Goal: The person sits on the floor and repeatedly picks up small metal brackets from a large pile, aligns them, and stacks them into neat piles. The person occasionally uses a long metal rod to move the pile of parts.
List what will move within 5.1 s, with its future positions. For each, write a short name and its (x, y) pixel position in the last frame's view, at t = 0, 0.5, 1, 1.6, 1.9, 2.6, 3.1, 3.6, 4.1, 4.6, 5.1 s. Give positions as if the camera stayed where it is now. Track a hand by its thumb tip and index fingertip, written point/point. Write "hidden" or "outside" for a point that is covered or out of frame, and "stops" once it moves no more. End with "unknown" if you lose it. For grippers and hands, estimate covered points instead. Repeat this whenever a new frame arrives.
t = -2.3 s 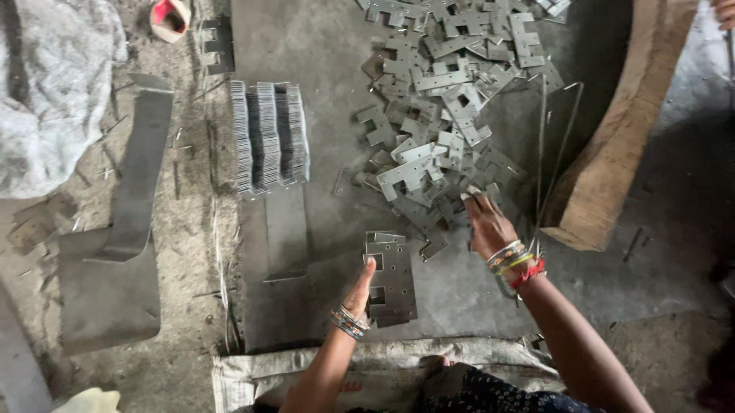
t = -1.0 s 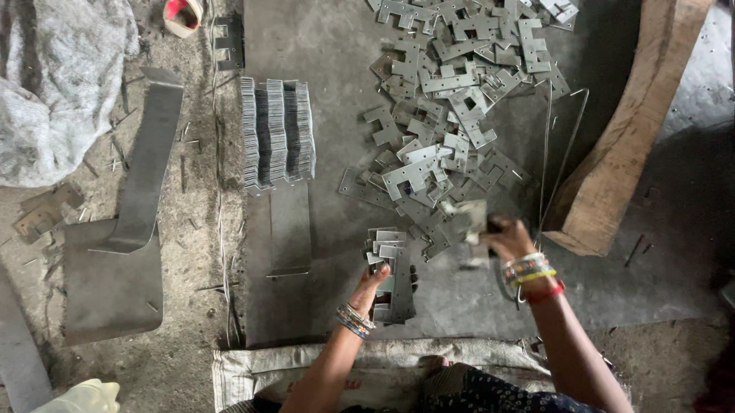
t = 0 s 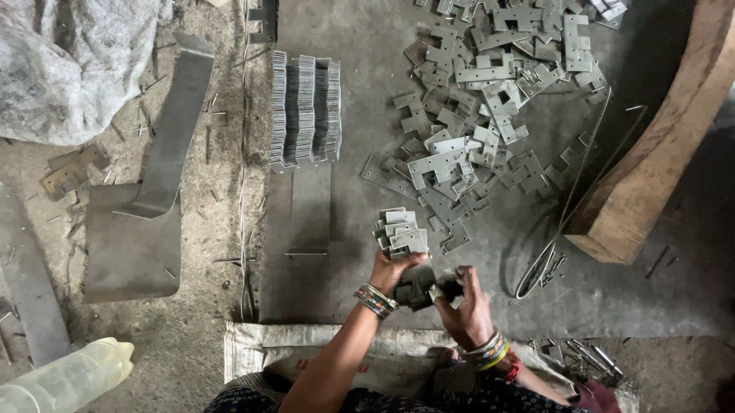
bunch of notched metal brackets: (405, 255) (395, 251) (397, 264) (399, 269) (397, 270) (400, 269) (407, 269) (409, 276) (408, 275) (398, 273) (397, 274)
left hand: (418, 257)/(415, 244) (407, 253)/(399, 237) (402, 263)/(401, 250) (399, 264)/(399, 256) (397, 265)/(394, 251) (400, 263)/(404, 257) (407, 261)/(408, 253) (403, 264)/(406, 255) (401, 262)/(418, 263) (388, 257)/(413, 261) (388, 262)/(403, 259)
right hand: (434, 291)/(447, 274) (443, 296)/(451, 274) (556, 181)/(564, 167) (551, 193)/(560, 179) (538, 181)/(560, 153) (526, 234)/(531, 212) (531, 218)/(565, 211) (502, 228)/(513, 215) (512, 202)/(547, 194) (514, 213)/(558, 208) (512, 219)/(524, 214)

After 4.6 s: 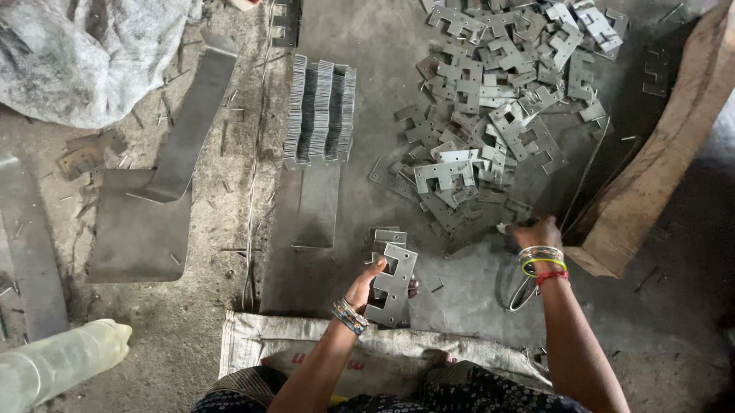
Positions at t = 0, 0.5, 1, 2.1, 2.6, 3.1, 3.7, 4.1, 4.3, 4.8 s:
bunch of notched metal brackets: (390, 278) (390, 280) (388, 271) (414, 284) (414, 288) (431, 288) (423, 261) (333, 190) (323, 202) (316, 174)
left hand: (381, 261)/(406, 267) (382, 267)/(396, 266) (382, 265)/(389, 259) (391, 262)/(399, 257) (384, 259)/(401, 256) (425, 304)/(418, 270) (417, 282)/(408, 256) (329, 211)/(323, 182) (315, 217)/(316, 182) (317, 188)/(284, 119)
right hand: (505, 226)/(547, 223) (503, 232)/(515, 228) (438, 289)/(434, 278) (420, 305)/(441, 264) (421, 303)/(443, 268) (432, 300)/(453, 268) (441, 308)/(470, 274) (439, 312)/(465, 280) stops

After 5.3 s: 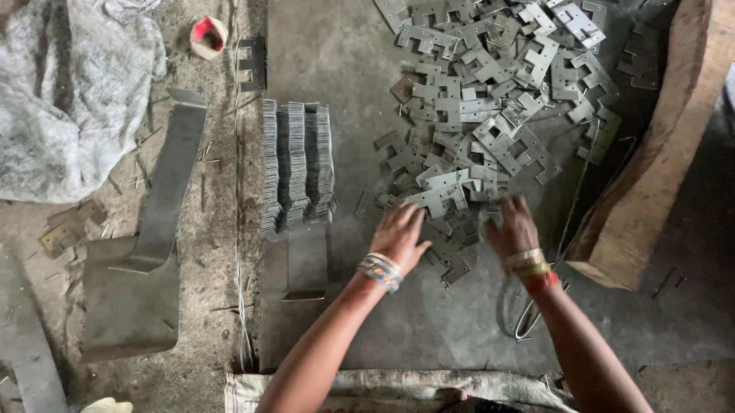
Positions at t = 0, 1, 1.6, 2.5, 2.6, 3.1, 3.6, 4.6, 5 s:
bunch of notched metal brackets: hidden (426, 264) (429, 274) (425, 349) (431, 353) (384, 317) (389, 310) (389, 291) (384, 287)
left hand: (427, 243)/(420, 206) (425, 294)/(416, 266) (409, 265)/(412, 263) (423, 335)/(431, 322) (437, 343)/(439, 329) (389, 305)/(389, 290) (395, 300)/(395, 283) (379, 287)/(381, 272) (359, 270)/(370, 269)
right hand: (488, 221)/(495, 205) (472, 247)/(492, 231) (479, 272)/(485, 257) (458, 311)/(452, 293) (452, 308)/(458, 283) (452, 266)/(433, 251) (453, 228)/(425, 213) (436, 277)/(433, 259) (437, 272)/(439, 245)

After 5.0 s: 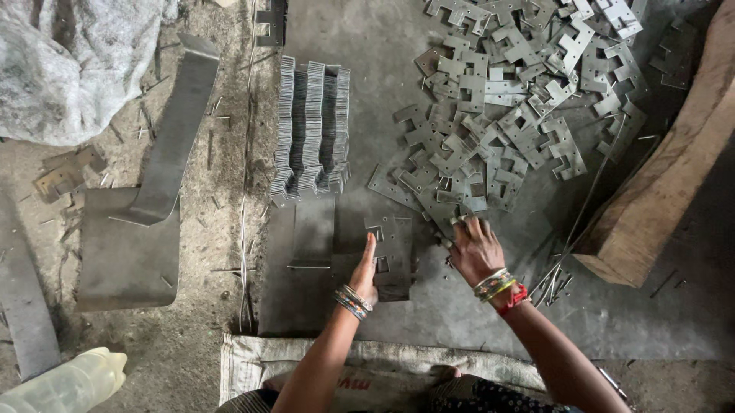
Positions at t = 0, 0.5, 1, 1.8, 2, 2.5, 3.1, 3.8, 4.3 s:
bunch of notched metal brackets: (392, 259) (398, 259) (403, 258) (401, 259) (401, 259) (401, 262) (411, 267) (404, 266) (394, 266)
notched metal bracket: (446, 218) (450, 232) (459, 242) (456, 256) hidden hidden hidden hidden hidden
notched metal bracket: hidden hidden hidden (483, 214) (485, 215) (491, 229) hidden hidden hidden
notched metal bracket: hidden hidden hidden hidden hidden hidden (483, 210) (477, 236) (474, 245)
left hand: (370, 239)/(378, 241) (396, 255)/(398, 248) (387, 243)/(391, 231) (390, 247)/(391, 230) (388, 245)/(388, 231) (389, 250)/(393, 230) (401, 258)/(400, 249) (407, 268)/(407, 256) (401, 264)/(397, 255)
right hand: (449, 248)/(455, 221) (452, 261)/(464, 233) (473, 249)/(481, 238) (463, 260)/(468, 239) (475, 239)/(489, 223) (498, 234)/(499, 223) (474, 274)/(473, 266) (475, 268)/(480, 249) (474, 252)/(490, 243)

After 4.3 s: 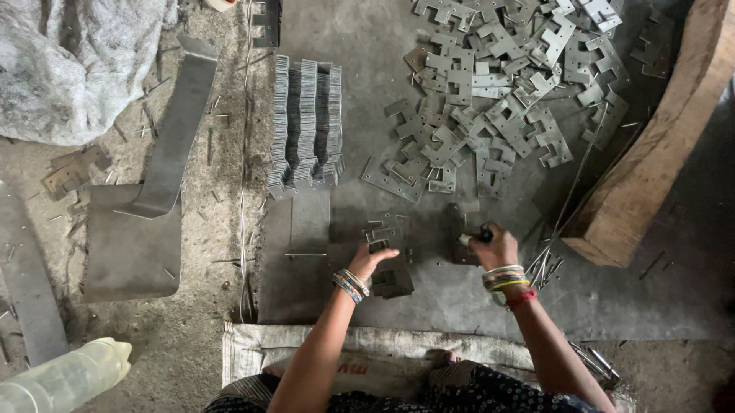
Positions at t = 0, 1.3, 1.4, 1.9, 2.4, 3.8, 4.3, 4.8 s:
bunch of notched metal brackets: (388, 256) (445, 265) (457, 271) (426, 260) (441, 264) (302, 186) (300, 184) (297, 182)
left hand: (394, 254)/(390, 246) (432, 278)/(436, 270) (440, 269)/(440, 267) (403, 234)/(413, 229) (431, 270)/(433, 253) (292, 221)/(230, 161) (291, 213)/(258, 143) (289, 209)/(242, 144)
right hand: (464, 240)/(480, 230) (463, 286)/(482, 246) (457, 291)/(471, 255) (444, 281)/(459, 254) (441, 276)/(457, 248) (418, 244)/(425, 200) (315, 202)/(331, 148) (355, 210)/(370, 163)

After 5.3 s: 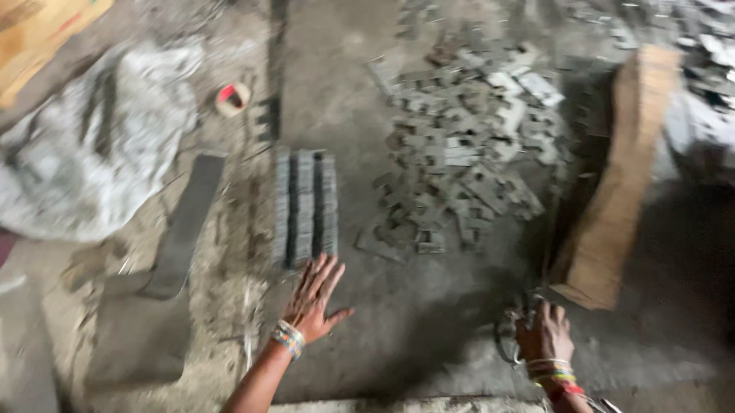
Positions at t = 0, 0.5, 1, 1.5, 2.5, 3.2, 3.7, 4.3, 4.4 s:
long bent metal rod: (544, 247) (552, 243) (572, 196) (552, 204) (514, 238) (470, 167) (454, 176) (466, 231) (455, 243)
left hand: (351, 308)/(337, 261) (361, 311)/(358, 269) (361, 310)/(358, 270) (359, 312)/(356, 272) stops
right hand: (518, 321)/(542, 302) (523, 295)/(542, 282) (552, 237)/(572, 228) (532, 225)/(546, 215) (495, 286)/(519, 262) (473, 218)/(491, 198) (462, 211)/(468, 202) (506, 317)/(511, 288) (502, 321)/(505, 293)

